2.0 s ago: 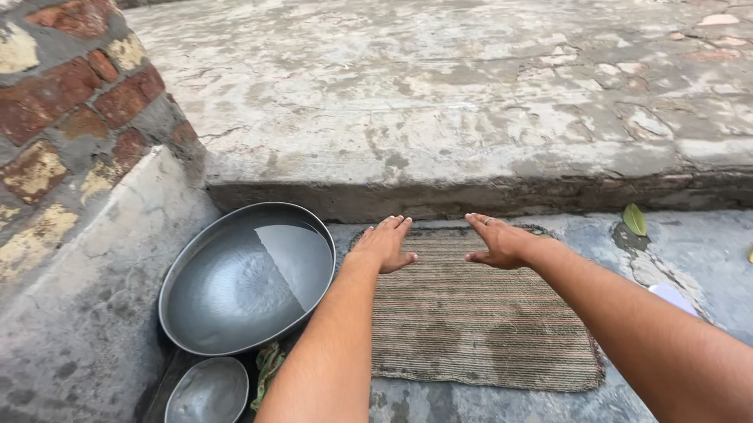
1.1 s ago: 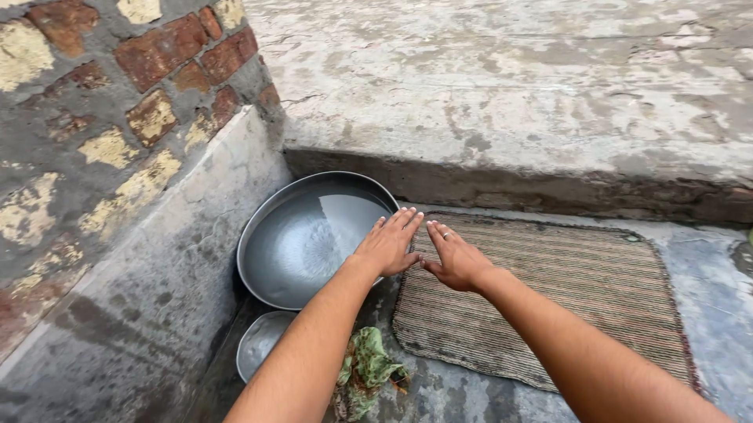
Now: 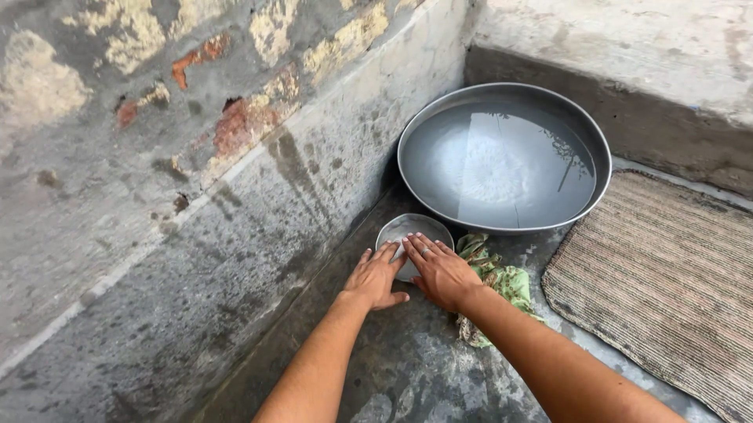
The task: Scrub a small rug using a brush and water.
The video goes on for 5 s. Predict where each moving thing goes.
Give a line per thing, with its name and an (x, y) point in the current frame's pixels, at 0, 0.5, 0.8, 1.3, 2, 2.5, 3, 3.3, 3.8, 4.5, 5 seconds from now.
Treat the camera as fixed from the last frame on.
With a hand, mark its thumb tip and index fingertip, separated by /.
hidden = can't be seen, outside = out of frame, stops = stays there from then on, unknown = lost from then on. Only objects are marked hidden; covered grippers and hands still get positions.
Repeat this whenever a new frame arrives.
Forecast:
small metal bowl: (414, 243) (393, 240) (387, 199) (515, 136) (508, 166) (601, 136) outside outside outside outside outside
left hand: (405, 300)/(403, 255) (367, 279)/(384, 268) (358, 243)/(371, 232) (463, 211)/(464, 193) (470, 200)/(465, 197) (573, 174)/(560, 187) (702, 163)/(699, 187) (745, 172)/(741, 195) outside outside outside
right hand: (414, 279)/(407, 239) (418, 253)/(435, 219) (418, 218)/(425, 212) (557, 152)/(560, 111) (533, 183)/(530, 169) (637, 162)/(620, 150) outside outside outside outside outside

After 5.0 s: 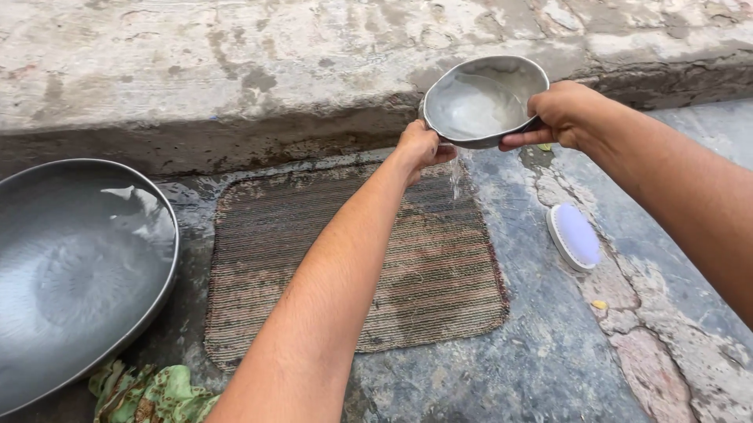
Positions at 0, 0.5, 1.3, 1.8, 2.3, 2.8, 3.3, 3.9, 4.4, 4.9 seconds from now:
small metal bowl: (486, 101) (474, 120) (523, 174) (521, 215) (506, 227) (413, 243) (301, 258) (205, 257) (334, 212) (436, 152)
left hand: (442, 135)/(448, 128) (426, 149)/(438, 153) (486, 213)/(491, 216) (472, 259)/(481, 264) (464, 269)/(468, 289) (395, 280)/(399, 299) (303, 281)/(317, 286) (250, 267)/(254, 269) (335, 240)/(333, 235) (407, 184)/(405, 192)
right hand: (531, 105)/(535, 116) (519, 128)/(517, 126) (568, 166)/(556, 155) (567, 201)/(551, 194) (552, 209)/(538, 200) (460, 219)/(447, 211) (355, 232)/(342, 210) (278, 233)/(261, 199) (397, 191)/(380, 160) (492, 146)/(475, 116)

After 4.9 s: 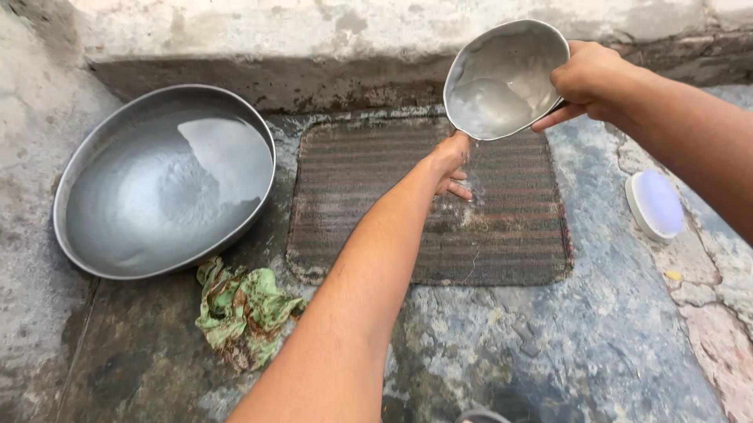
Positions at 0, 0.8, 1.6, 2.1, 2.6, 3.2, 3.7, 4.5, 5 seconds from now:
small metal bowl: (506, 80) (355, 28) (545, 16) (446, 19) (197, 96) (148, 187) stops
white oval scrub brush with lavender bristles: (655, 206) (655, 206) (655, 206) (655, 206) (655, 206) (655, 206) (655, 206) (638, 181) (483, 131)
left hand: (470, 121)/(464, 134) (326, 83)/(329, 83) (495, 56)/(490, 46) (432, 55)/(428, 71) (187, 125)/(201, 130) (225, 111)/(180, 105) (599, 142)/(601, 114) (585, 184)/(581, 164) (486, 100)/(474, 117)
right hand: (558, 80)/(543, 54) (389, 31)/(405, 15) (578, 29)/outside (474, 26)/(480, 25) (231, 90)/(237, 102) (348, 86)/(347, 82) (671, 130)/(676, 122) (624, 191)/(665, 186) (492, 126)/(502, 110)

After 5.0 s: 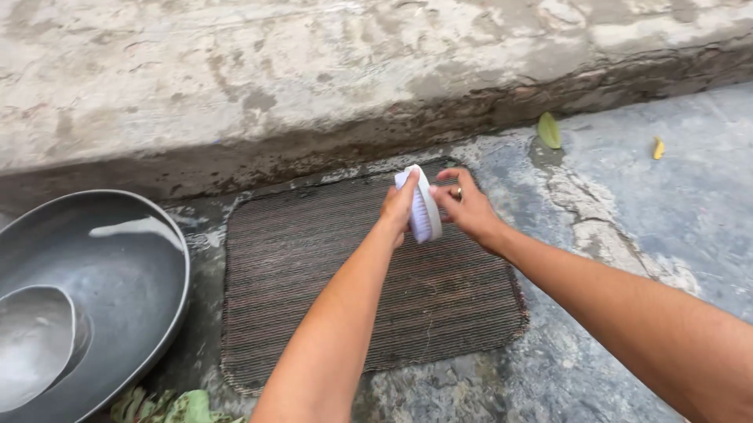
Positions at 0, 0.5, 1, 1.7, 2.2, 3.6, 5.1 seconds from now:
white oval scrub brush with lavender bristles: (420, 206) (393, 225) (417, 191) (368, 207) (378, 207) (408, 197) (427, 243)
left hand: (416, 175)/(411, 187) (363, 223)/(358, 210) (365, 249)/(357, 221) (352, 243)/(333, 217) (346, 241)/(326, 218) (364, 261)/(344, 235) (358, 258)/(327, 238)
right hand: (426, 205)/(434, 184) (388, 239)/(374, 210) (411, 207)/(406, 176) (351, 231)/(374, 183) (363, 223)/(370, 181) (402, 218)/(400, 195) (424, 257)/(399, 225)

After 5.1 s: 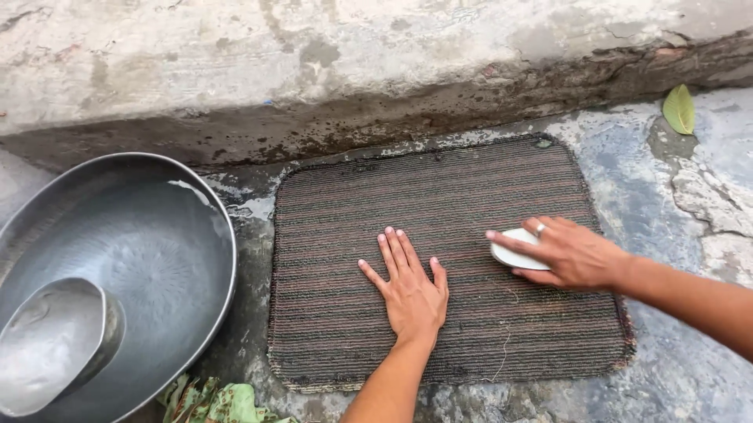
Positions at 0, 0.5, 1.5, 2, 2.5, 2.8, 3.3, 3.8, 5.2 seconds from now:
white oval scrub brush with lavender bristles: (520, 249) (471, 207) (396, 169) (497, 161) (395, 196) (474, 175) (348, 189) (321, 175) (319, 214)
left hand: (430, 259)/(394, 230) (426, 261)/(391, 232) (372, 235)/(350, 208) (371, 236)/(351, 207) (367, 236)/(345, 210) (362, 239)/(343, 210) (322, 239)/(303, 212) (324, 230)/(306, 204) (297, 211)/(289, 195)
right hand: (514, 266)/(486, 223) (463, 217)/(461, 174) (393, 192)/(372, 157) (485, 176)/(474, 140) (389, 216)/(369, 181) (455, 193)/(454, 153) (342, 217)/(336, 178) (313, 195)/(306, 154) (324, 233)/(313, 181)

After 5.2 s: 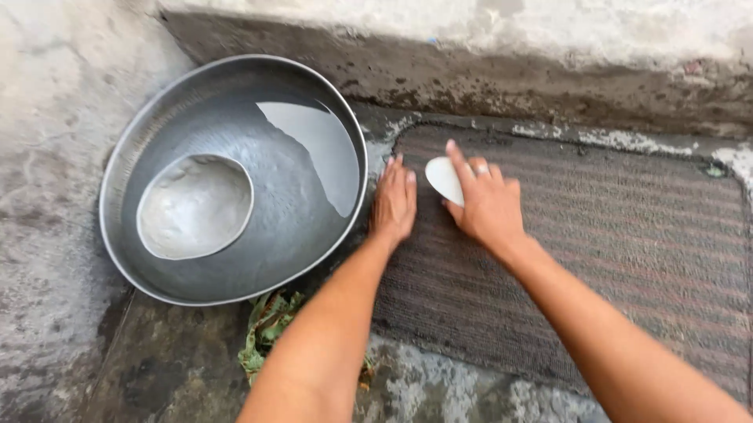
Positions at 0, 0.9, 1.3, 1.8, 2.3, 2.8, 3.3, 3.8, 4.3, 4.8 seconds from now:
white oval scrub brush with lavender bristles: (447, 181) (421, 181) (409, 227) (411, 216) (429, 231) (422, 272) (431, 231) (447, 238) (456, 341) (507, 247)
left hand: (413, 174)/(404, 155) (470, 131)/(445, 134) (470, 154)/(449, 137) (478, 171)/(454, 139) (473, 174)/(452, 147) (470, 180)/(456, 139) (483, 192)/(465, 163) (479, 190)/(456, 171) (488, 232)/(462, 174) (510, 177)/(463, 147)
right hand: (445, 203)/(453, 144) (418, 194)/(433, 166) (407, 250)/(417, 204) (402, 231)/(408, 196) (424, 250)/(417, 214) (424, 299)/(406, 265) (427, 250)/(438, 210) (444, 259)/(461, 224) (452, 365)/(456, 310) (489, 262)/(495, 219)

